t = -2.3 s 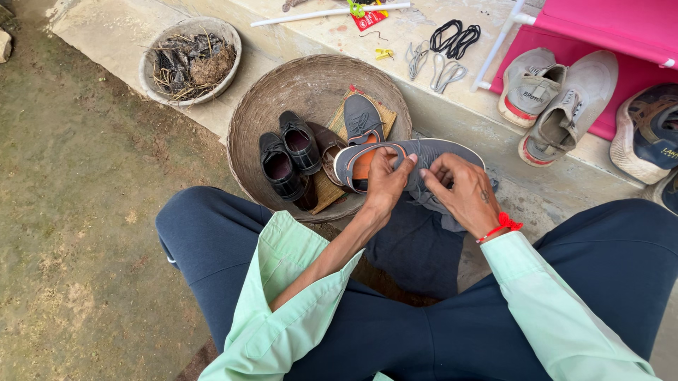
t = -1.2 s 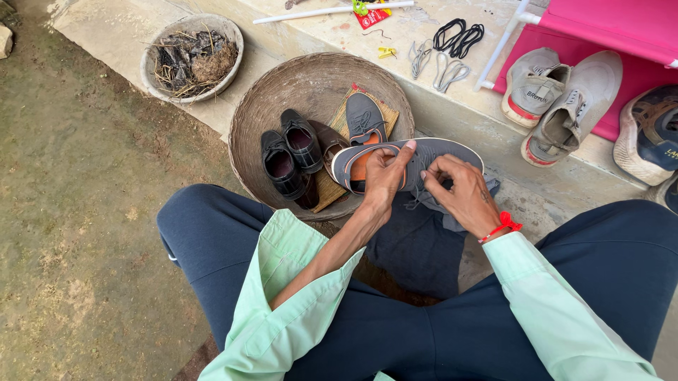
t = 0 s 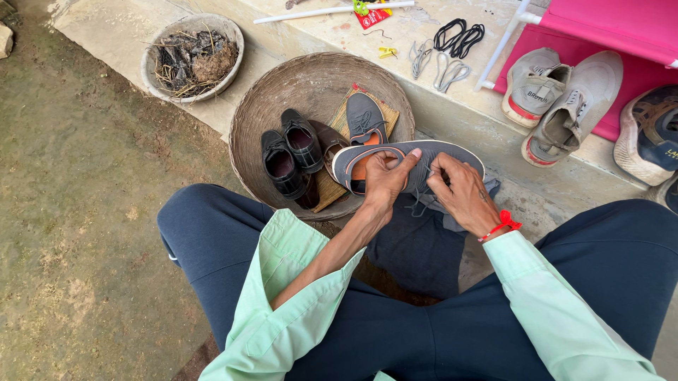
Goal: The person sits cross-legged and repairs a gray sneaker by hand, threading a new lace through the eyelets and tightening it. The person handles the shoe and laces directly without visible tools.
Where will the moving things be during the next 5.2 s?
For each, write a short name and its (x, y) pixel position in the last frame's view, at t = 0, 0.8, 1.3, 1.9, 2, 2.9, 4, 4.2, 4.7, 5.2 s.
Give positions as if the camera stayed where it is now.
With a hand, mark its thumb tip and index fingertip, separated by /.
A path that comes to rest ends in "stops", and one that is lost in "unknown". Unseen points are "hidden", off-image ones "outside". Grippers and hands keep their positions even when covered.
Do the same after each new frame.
gray sneaker with orange insole: (409, 165) (415, 169) (414, 169) (407, 166) (407, 166) (397, 153) (410, 165) (411, 165) (411, 170) (420, 169)
gray shoelace: (423, 180) (423, 189) (423, 190) (419, 181) (419, 181) (416, 155) (425, 173) (428, 175) (426, 174) (435, 177)
left hand: (417, 151)/(415, 157) (420, 161)/(416, 161) (423, 160)/(419, 159) (417, 159)/(410, 155) (418, 159)/(411, 155) (392, 140)/(387, 144) (415, 167)/(402, 146) (420, 163)/(411, 147) (418, 168)/(406, 152) (427, 170)/(431, 156)
right hand: (433, 176)/(442, 178) (433, 182)/(444, 185) (433, 180)/(442, 179) (425, 175)/(440, 178) (424, 172)/(438, 179) (458, 142)/(457, 154) (437, 209)/(440, 134) (442, 206)/(441, 139) (432, 188)/(436, 152) (453, 169)/(439, 165)

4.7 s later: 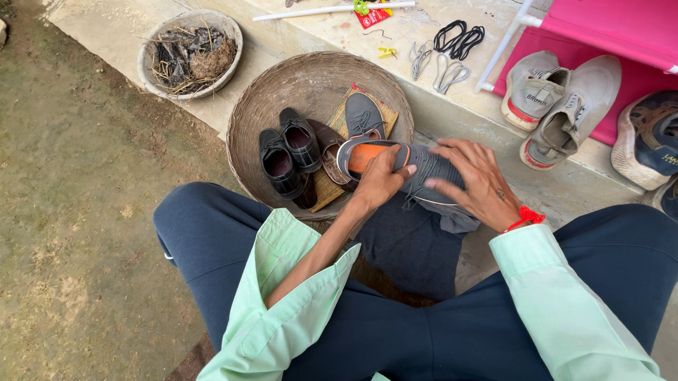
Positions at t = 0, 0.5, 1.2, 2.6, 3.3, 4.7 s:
gray sneaker with orange insole: (408, 169) (417, 168) (415, 151) (413, 159) (410, 159) (407, 160)
gray shoelace: (423, 174) (432, 176) (432, 155) (429, 162) (428, 159) (425, 163)
left hand: (415, 167)/(403, 151) (424, 169)/(428, 156) (426, 162)/(431, 136) (415, 168)/(419, 144) stops
right hand: (428, 188)/(434, 152) (449, 169)/(436, 165) (460, 158)/(438, 140) (457, 147)/(437, 136) (442, 153)/(439, 149) (430, 171)/(430, 153)

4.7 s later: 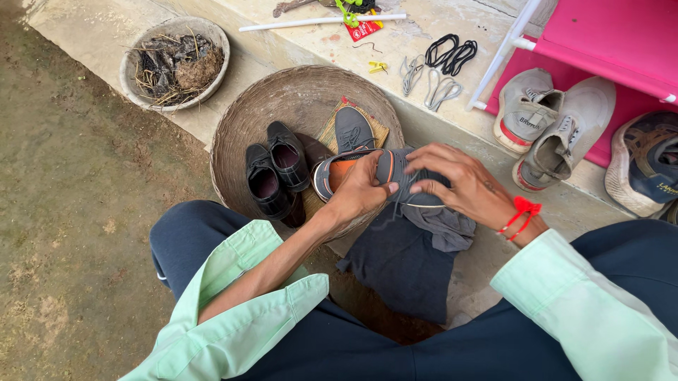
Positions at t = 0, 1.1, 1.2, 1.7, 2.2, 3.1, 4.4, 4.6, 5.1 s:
right hand: (412, 191)/(413, 173) (427, 169)/(422, 162) (427, 158)/(429, 155) (419, 185)/(422, 174) (416, 184)/(414, 160) (420, 167)/(421, 160) (422, 161)/(422, 151) (412, 185)/(411, 163) (422, 153)/(422, 153)

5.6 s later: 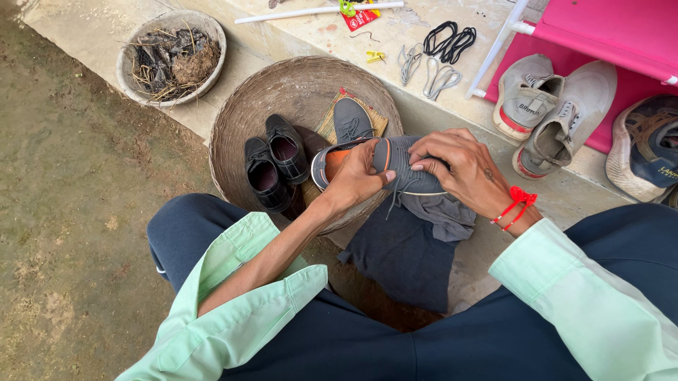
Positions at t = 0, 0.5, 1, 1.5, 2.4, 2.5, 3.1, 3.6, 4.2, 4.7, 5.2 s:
gray sneaker with orange insole: (391, 165) (392, 166) (391, 164) (392, 166) (394, 167) (393, 167) (403, 162) (398, 160) (397, 161) (403, 160) (409, 160)
gray shoelace: (407, 170) (408, 170) (410, 167) (408, 170) (409, 171) (409, 171) (416, 167) (417, 163) stops
left hand: (396, 174)/(398, 149) (396, 174)/(398, 149) (397, 172)/(400, 151) (396, 174)/(399, 149) (398, 176)/(400, 154) (399, 175)/(401, 154) (408, 161)/(406, 157) (408, 158)/(409, 151) (409, 158)/(407, 150) (408, 174)/(412, 154) (409, 171)/(407, 149)
right hand: (416, 167)/(416, 159) (419, 159)/(419, 146) (422, 155)/(420, 153) (414, 174)/(414, 157) (418, 170)/(417, 161) (418, 164)/(419, 159) (431, 161)/(424, 157) (425, 151)/(423, 147) stops

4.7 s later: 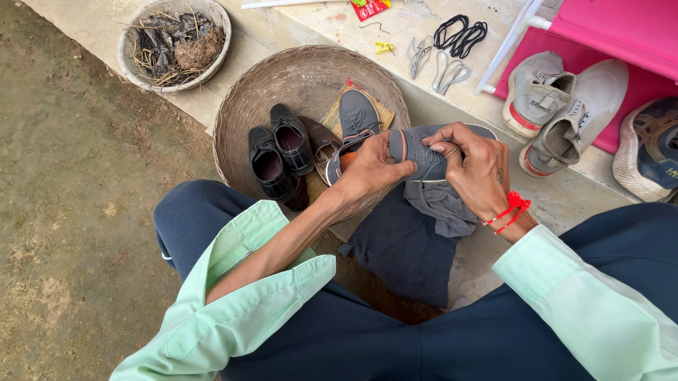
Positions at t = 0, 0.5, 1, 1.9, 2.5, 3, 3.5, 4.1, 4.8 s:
gray sneaker with orange insole: (409, 155) (415, 154) (414, 154) (400, 145) (402, 159) (404, 171) (404, 168) (404, 157) (397, 149)
gray shoelace: (427, 155) (427, 153) (427, 154) (432, 139) (431, 156) (433, 168) (443, 139) (426, 151) (414, 146)
left hand: (414, 168)/(418, 148) (415, 166)/(413, 143) (415, 165)/(412, 143) (411, 162)/(411, 136) (404, 150)/(401, 144) (404, 159)/(402, 157) (408, 159)/(406, 157) (407, 153)/(407, 148) (405, 153)/(405, 152)
right hand: (438, 141)/(436, 139) (435, 143)/(435, 141) (446, 149)/(436, 150) (456, 121)/(453, 120) (470, 135)/(465, 130) (477, 111)/(486, 83) (468, 122)/(469, 113) (439, 144)/(439, 131) (414, 163)/(427, 163)

